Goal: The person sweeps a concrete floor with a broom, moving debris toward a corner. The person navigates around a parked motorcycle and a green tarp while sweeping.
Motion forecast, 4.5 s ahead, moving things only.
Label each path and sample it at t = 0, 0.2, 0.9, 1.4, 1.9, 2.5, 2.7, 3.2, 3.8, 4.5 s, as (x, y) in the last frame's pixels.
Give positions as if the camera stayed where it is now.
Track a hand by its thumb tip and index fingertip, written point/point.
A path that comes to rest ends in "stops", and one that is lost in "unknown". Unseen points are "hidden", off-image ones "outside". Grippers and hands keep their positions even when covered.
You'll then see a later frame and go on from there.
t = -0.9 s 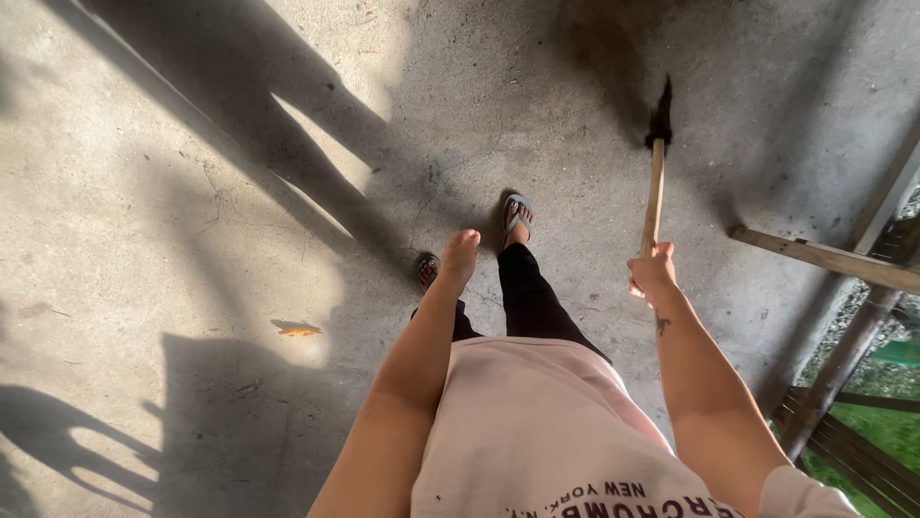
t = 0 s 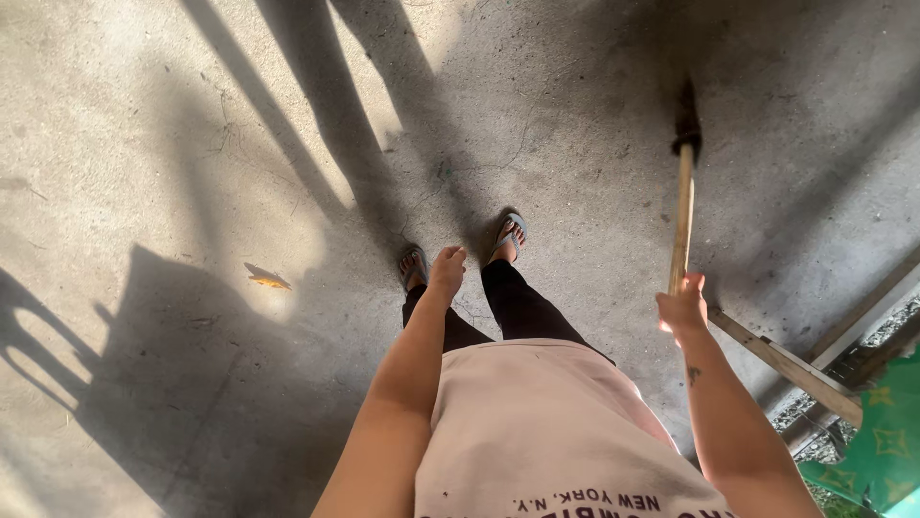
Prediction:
broom with wooden handle and dark bristles: (684, 187) (568, 166) (584, 172) (359, 218) (398, 203) (267, 151) (337, 119) (686, 59) (465, 36) (539, 24)
left hand: (464, 247)/(463, 246) (456, 254)/(454, 253) (486, 252)/(482, 250) (388, 279)/(391, 276) (341, 261)/(349, 261) (322, 255)/(331, 256) (361, 216)/(368, 217) (494, 146)/(490, 149) (494, 148)/(491, 152) (514, 108)/(511, 112)
right hand: (660, 297)/(685, 280) (574, 256)/(587, 226) (613, 304)/(634, 278) (404, 289)/(413, 269) (440, 296)/(455, 276) (362, 219)/(368, 221) (436, 230)/(439, 240) (682, 170)/(694, 154) (554, 137)/(550, 108) (574, 124)/(579, 98)

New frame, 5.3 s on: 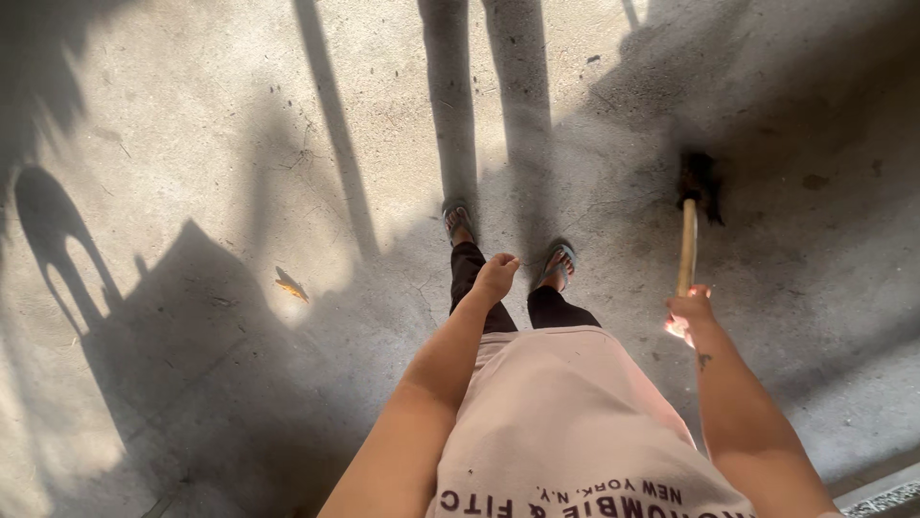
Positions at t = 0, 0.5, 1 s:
broom with wooden handle and dark bristles: (689, 230) (392, 155) (540, 194)
left hand: (518, 260)/(515, 260) (396, 239)/(399, 242) (424, 220)/(425, 221)
right hand: (661, 300)/(683, 283) (461, 245)/(460, 215) (520, 268)/(536, 253)

